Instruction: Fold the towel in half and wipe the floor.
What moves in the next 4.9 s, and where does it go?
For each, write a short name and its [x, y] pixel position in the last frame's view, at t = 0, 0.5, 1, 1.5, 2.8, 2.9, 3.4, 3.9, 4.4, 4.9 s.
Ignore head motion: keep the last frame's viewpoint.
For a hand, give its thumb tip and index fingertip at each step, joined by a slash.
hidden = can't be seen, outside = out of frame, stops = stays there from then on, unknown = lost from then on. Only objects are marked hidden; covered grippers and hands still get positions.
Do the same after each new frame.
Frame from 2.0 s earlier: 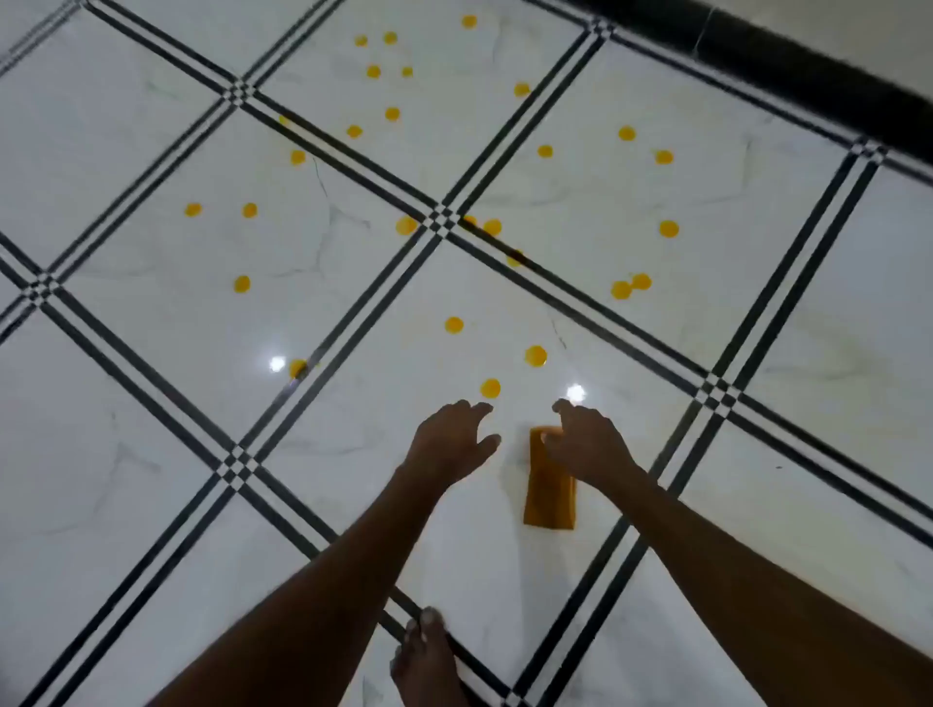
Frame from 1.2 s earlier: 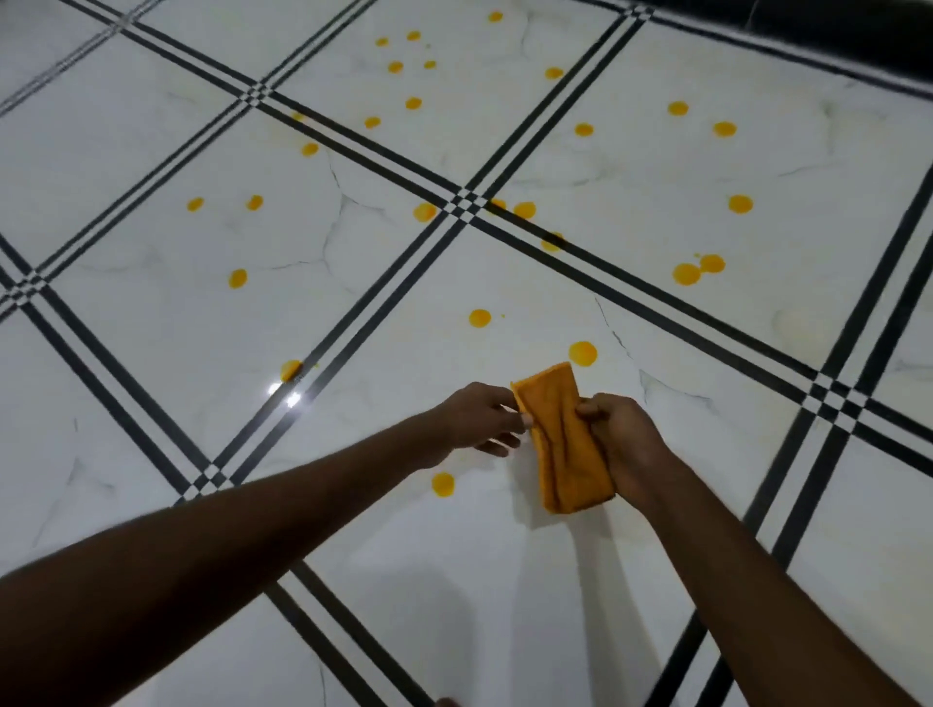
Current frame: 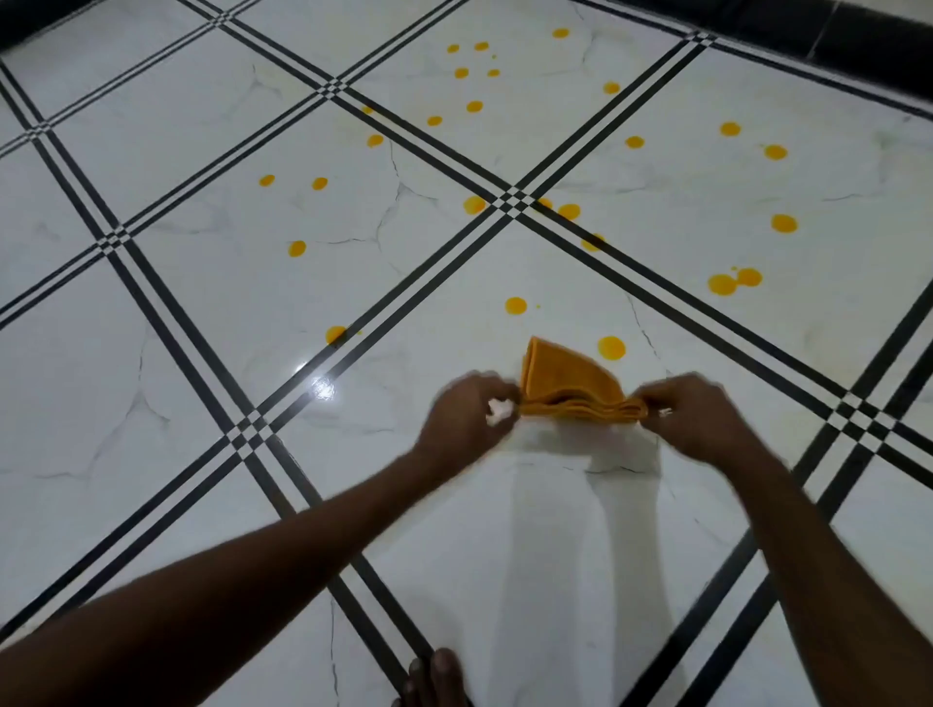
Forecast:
orange towel: [573, 388] [581, 440] [523, 405] [507, 375] [494, 338] [541, 361] [465, 393] [448, 368] [459, 330] [409, 283]
left hand: [512, 420]/[522, 408] [426, 385]/[408, 353] [409, 410]/[386, 355] [417, 402]/[399, 344] [415, 408]/[390, 344] [411, 408]/[384, 349] [387, 429]/[362, 373] [377, 436]/[353, 376] [351, 395]/[307, 358] [345, 396]/[280, 357]
right hand: [642, 426]/[620, 422] [550, 453]/[579, 406] [493, 417]/[517, 368] [478, 395]/[487, 344] [471, 353]/[472, 314] [519, 373]/[520, 337] [445, 402]/[442, 363] [431, 386]/[435, 342] [439, 342]/[457, 301] [398, 298]/[407, 263]

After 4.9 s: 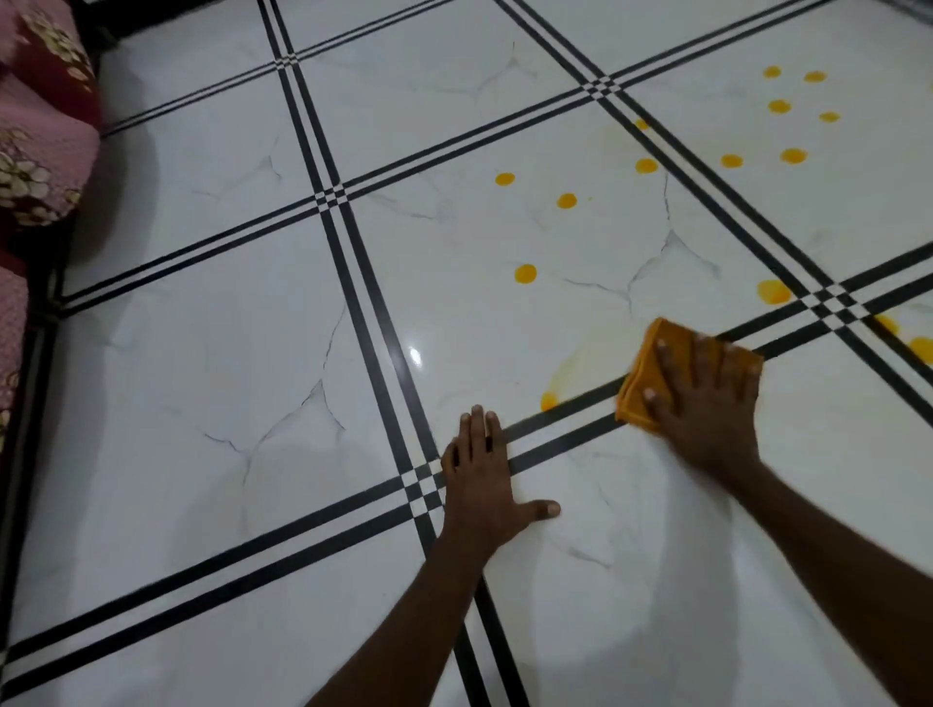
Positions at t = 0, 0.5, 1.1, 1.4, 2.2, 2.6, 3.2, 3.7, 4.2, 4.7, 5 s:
orange towel: [688, 385] [653, 378] [790, 416] [762, 332] [785, 367] [867, 392] [767, 371] outside outside [918, 422] outside
left hand: [562, 500]/[488, 411] [558, 496]/[487, 404] [662, 479]/[598, 372] [710, 477]/[643, 370] [755, 494]/[697, 371] [756, 495]/[696, 372] [760, 487]/[650, 382] [871, 518]/[800, 386] [815, 510]/[797, 387] [812, 511]/[798, 391] [807, 513]/[796, 397]
right hand: [651, 389]/[670, 343] [615, 386]/[635, 339] [750, 430]/[747, 378] [730, 333]/[734, 300] [745, 369]/[757, 321] [815, 389]/[856, 347] [734, 381]/[738, 329] [899, 391]/[928, 352] outside outside outside

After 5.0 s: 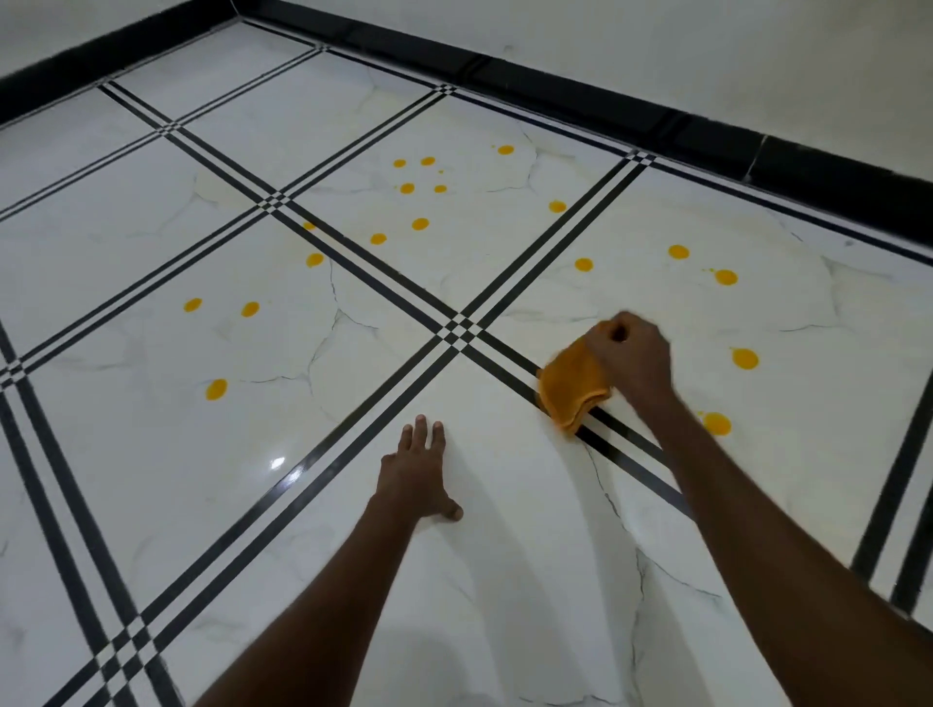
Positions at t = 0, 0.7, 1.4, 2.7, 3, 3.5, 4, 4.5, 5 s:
orange towel: [576, 379] [603, 462] [613, 431] [798, 455] [685, 425] [735, 446] [659, 362] [734, 359] [720, 364]
left hand: [460, 510]/[434, 418] [482, 486]/[462, 411] [535, 482]/[518, 387] [544, 479]/[562, 375] [579, 463]/[572, 374] [587, 439]/[585, 351] [556, 405]/[562, 311] [554, 397]/[556, 300] [558, 362]/[537, 278]
right hand: [594, 337]/[601, 347] [560, 429]/[588, 386] [560, 419]/[575, 375] [761, 417]/[789, 389] [645, 407]/[661, 369] [697, 415]/[753, 397] [616, 349]/[645, 315] [690, 344]/[733, 324] [680, 346]/[718, 324]

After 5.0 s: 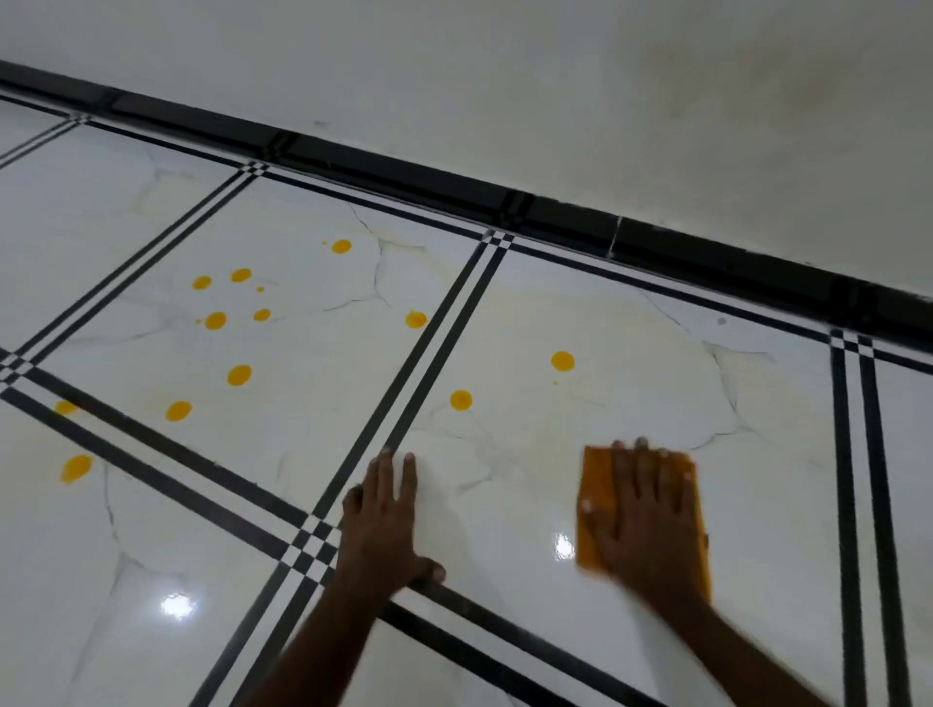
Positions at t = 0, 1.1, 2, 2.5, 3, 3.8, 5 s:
orange towel: [641, 518] [583, 447] [511, 495] [528, 481] [452, 435] [511, 470] [294, 474]
left hand: [454, 568]/[405, 449] [445, 555]/[403, 445] [446, 559]/[400, 445] [451, 564]/[404, 441] [397, 576]/[313, 480] [333, 604]/[291, 493] [187, 515]/[202, 455]
right hand: [594, 502]/[626, 455] [535, 445]/[547, 398] [459, 506]/[469, 438] [479, 486]/[496, 424] [399, 441]/[419, 391] [461, 478]/[459, 428] [313, 432]/[288, 437]

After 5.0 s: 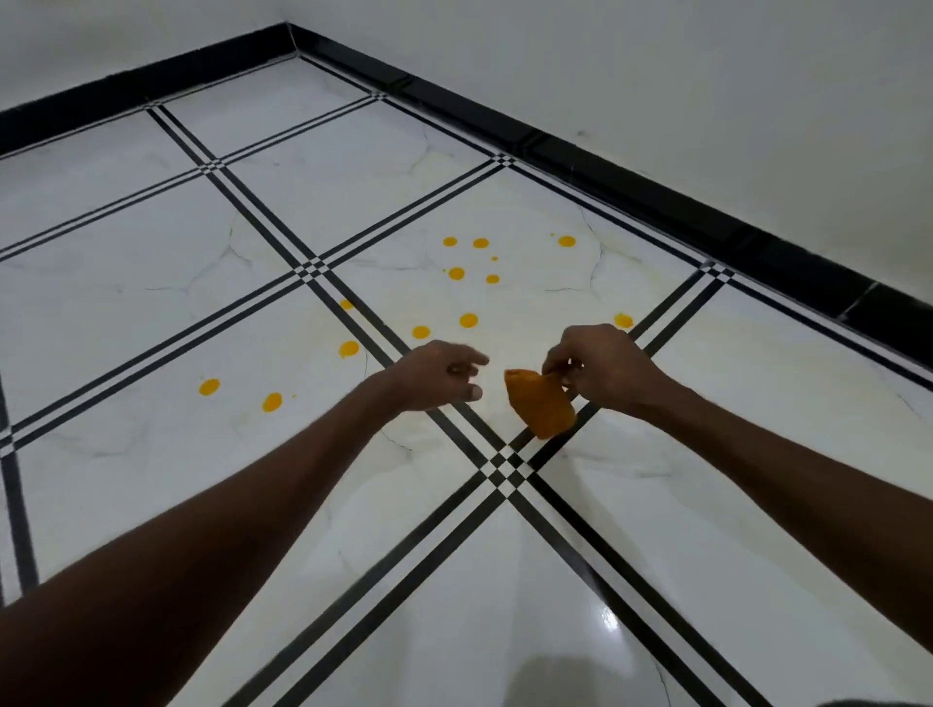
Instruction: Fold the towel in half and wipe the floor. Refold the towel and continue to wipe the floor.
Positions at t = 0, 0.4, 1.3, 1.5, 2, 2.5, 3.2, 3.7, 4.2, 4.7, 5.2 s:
orange towel: [541, 401] [511, 347] [482, 304] [522, 249] [518, 304] [494, 319] [388, 435] [309, 492] [335, 463] [321, 481] [278, 431]
left hand: [479, 398]/[487, 362] [530, 303]/[538, 283] [335, 248]/[349, 270] [456, 233]/[471, 245] [479, 195]/[486, 212] [456, 269]/[407, 244] [334, 419]/[319, 412] [269, 540]/[281, 531] [172, 586]/[115, 528] [171, 585]/[105, 525] [172, 584]/[107, 523]
right hand: [566, 374]/[544, 372] [541, 250]/[536, 243] [542, 133]/[516, 114] [543, 61]/[506, 47] [585, 202]/[542, 264] [561, 276]/[576, 266] [431, 386]/[431, 374] [395, 511]/[387, 511] [310, 486]/[319, 438] [296, 513]/[312, 456] [252, 454]/[264, 407]

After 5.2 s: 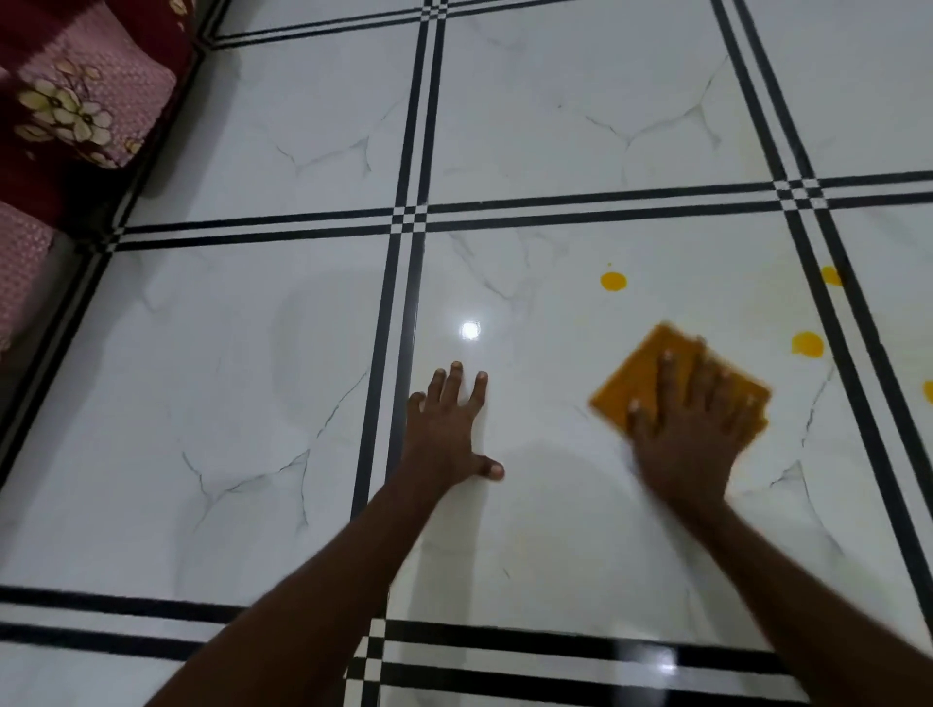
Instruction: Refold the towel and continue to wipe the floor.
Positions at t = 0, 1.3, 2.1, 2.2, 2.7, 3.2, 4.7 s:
orange towel: [681, 399] [605, 280] [633, 325] [603, 285] [616, 293] [709, 317] [907, 417]
left hand: [503, 468]/[479, 369] [501, 391]/[474, 319] [500, 388]/[473, 315] [500, 390]/[473, 318] [495, 388]/[469, 314] [574, 368]/[520, 306] [661, 406]/[626, 318]
right hand: [639, 404]/[675, 358] [575, 297]/[580, 254] [606, 342]/[605, 297] [584, 299]/[577, 263] [597, 308]/[593, 270] [684, 327]/[688, 281] [863, 411]/[906, 369]

